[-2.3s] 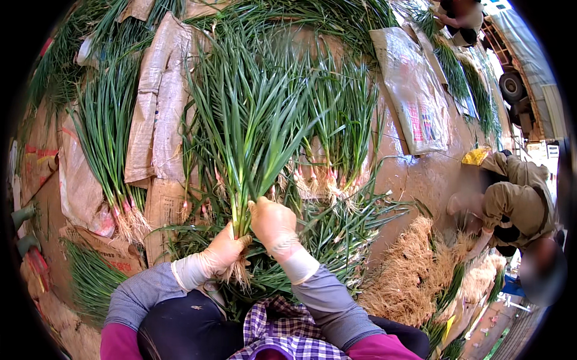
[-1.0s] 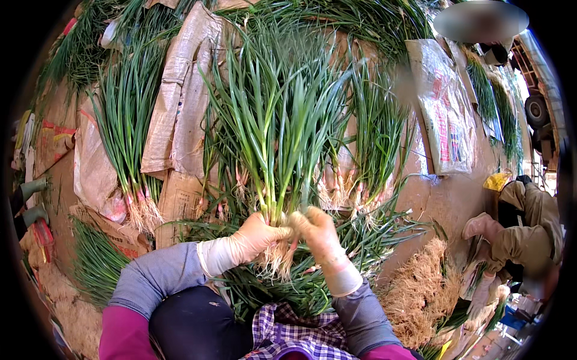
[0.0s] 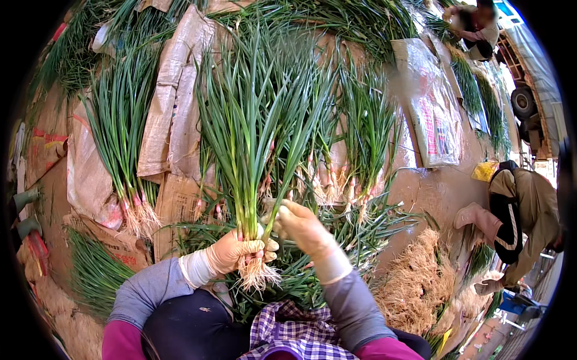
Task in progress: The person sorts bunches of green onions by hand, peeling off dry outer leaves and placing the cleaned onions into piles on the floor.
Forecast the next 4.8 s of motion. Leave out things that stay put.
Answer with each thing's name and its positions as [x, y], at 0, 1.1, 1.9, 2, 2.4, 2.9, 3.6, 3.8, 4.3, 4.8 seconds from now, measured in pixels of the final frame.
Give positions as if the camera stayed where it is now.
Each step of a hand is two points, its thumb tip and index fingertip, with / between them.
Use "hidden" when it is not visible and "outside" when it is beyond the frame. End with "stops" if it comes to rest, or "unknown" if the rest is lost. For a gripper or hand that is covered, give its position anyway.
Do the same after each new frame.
large bunch of green onions: [250, 162] [196, 130] [251, 169] [250, 175] [245, 180] [246, 181] [244, 178] [247, 173] [166, 137] [199, 136]
handful of untrimmed green onions: hidden hidden hidden hidden hidden hidden hidden hidden [290, 108] [382, 136]
left hand: [266, 243]/[270, 244] [186, 222]/[196, 217] [259, 251]/[263, 250] [263, 252]/[264, 253] [266, 248]/[268, 252] [269, 252]/[265, 252] [251, 252]/[257, 247] [227, 260]/[232, 249] [188, 228]/[188, 218] [218, 229]/[216, 216]
right hand: [278, 214]/[272, 209] [341, 156]/[343, 155] [276, 245]/[271, 242] [267, 246]/[263, 239] [278, 224]/[278, 224] [272, 217]/[277, 223] [259, 218]/[255, 228] [274, 207]/[270, 213] [279, 148]/[313, 131] [377, 159]/[387, 154]

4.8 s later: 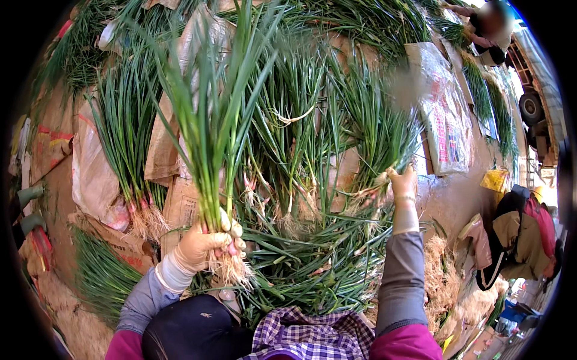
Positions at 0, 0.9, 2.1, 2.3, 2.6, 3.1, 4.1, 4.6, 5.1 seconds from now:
large bunch of green onions: [210, 148] [237, 156] [28, 211] [89, 134] [126, 142] [124, 151] [124, 151] hidden hidden
small bunch of green onions: hidden hidden hidden hidden [387, 168] [365, 154] [320, 173] [298, 183] [265, 164]
handful of untrimmed green onions: [393, 144] [407, 149] hidden hidden hidden hidden hidden hidden hidden
left hand: [228, 240]/[226, 227] [251, 247]/[251, 233] [74, 252]/[71, 231] [118, 194]/[119, 182] [129, 188]/[118, 180] [296, 220]/[299, 217] [281, 287]/[262, 285] [275, 250]/[281, 251] [273, 229]/[282, 230]
right hand: [387, 168]/[397, 162] [396, 180]/[393, 182] [326, 283]/[334, 256] [342, 266]/[350, 248] [376, 223]/[375, 217] [357, 191]/[354, 193] [330, 224]/[324, 226] [278, 218]/[276, 224] [349, 180]/[356, 175]

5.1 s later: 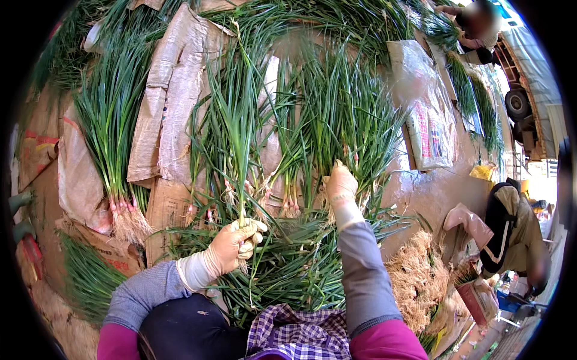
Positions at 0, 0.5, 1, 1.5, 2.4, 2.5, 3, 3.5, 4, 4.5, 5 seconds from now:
small bunch of green onions: [241, 162] [270, 172] [257, 176] [210, 143] [243, 164] [245, 168] [226, 141] [232, 137] [251, 175] [239, 168] [195, 151]
left hand: [250, 226]/[259, 228] [276, 236]/[273, 235] [255, 235]/[262, 228] [205, 203]/[213, 187] [251, 237]/[254, 231] [250, 240]/[255, 234] [225, 217]/[226, 206] [242, 212]/[245, 204] [265, 242]/[264, 239] [247, 240]/[251, 230] [207, 210]/[206, 202]
right hand: [326, 175]/[334, 171] [290, 214]/[287, 220] [261, 205]/[256, 205] [273, 220]/[276, 219] [263, 223]/[266, 223] [256, 209]/[251, 213] [292, 204]/[293, 205] [340, 168]/[338, 171] [264, 220]/[264, 217] [246, 206]/[244, 207] [266, 216]/[271, 220]

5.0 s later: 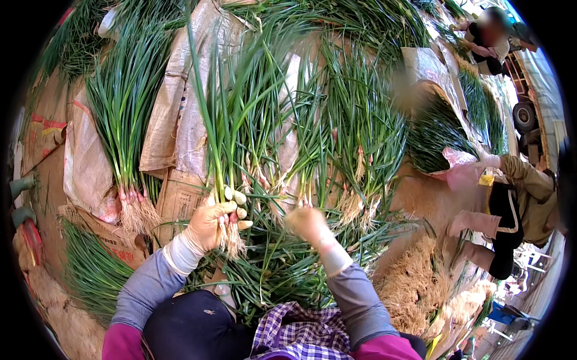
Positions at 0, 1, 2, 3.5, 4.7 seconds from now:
small bunch of green onions: [223, 144] [214, 150] [190, 145] [201, 173] [177, 151]
handful of loose green onions: hidden [259, 121] [259, 121] [288, 99] [298, 147]
left hand: [231, 204]/[230, 196] [224, 201]/[232, 200] [207, 200]/[216, 198] [171, 221]/[190, 215] [199, 208]/[207, 196]
right hand: [286, 214]/[290, 218] [315, 184]/[319, 181] [319, 179]/[320, 172] [257, 134]/[256, 134] [282, 177]/[294, 172]

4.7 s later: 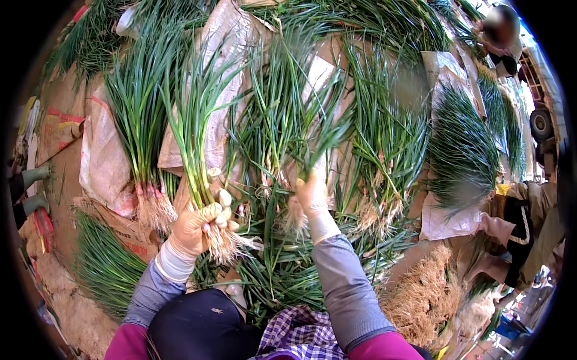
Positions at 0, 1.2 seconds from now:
small bunch of green onions: [194, 148] [244, 131]
handful of loose green onions: [316, 148] [329, 136]
left hand: [214, 207]/[223, 194] [259, 208]/[265, 182]
right hand: [299, 178]/[311, 174] [332, 190]/[326, 172]

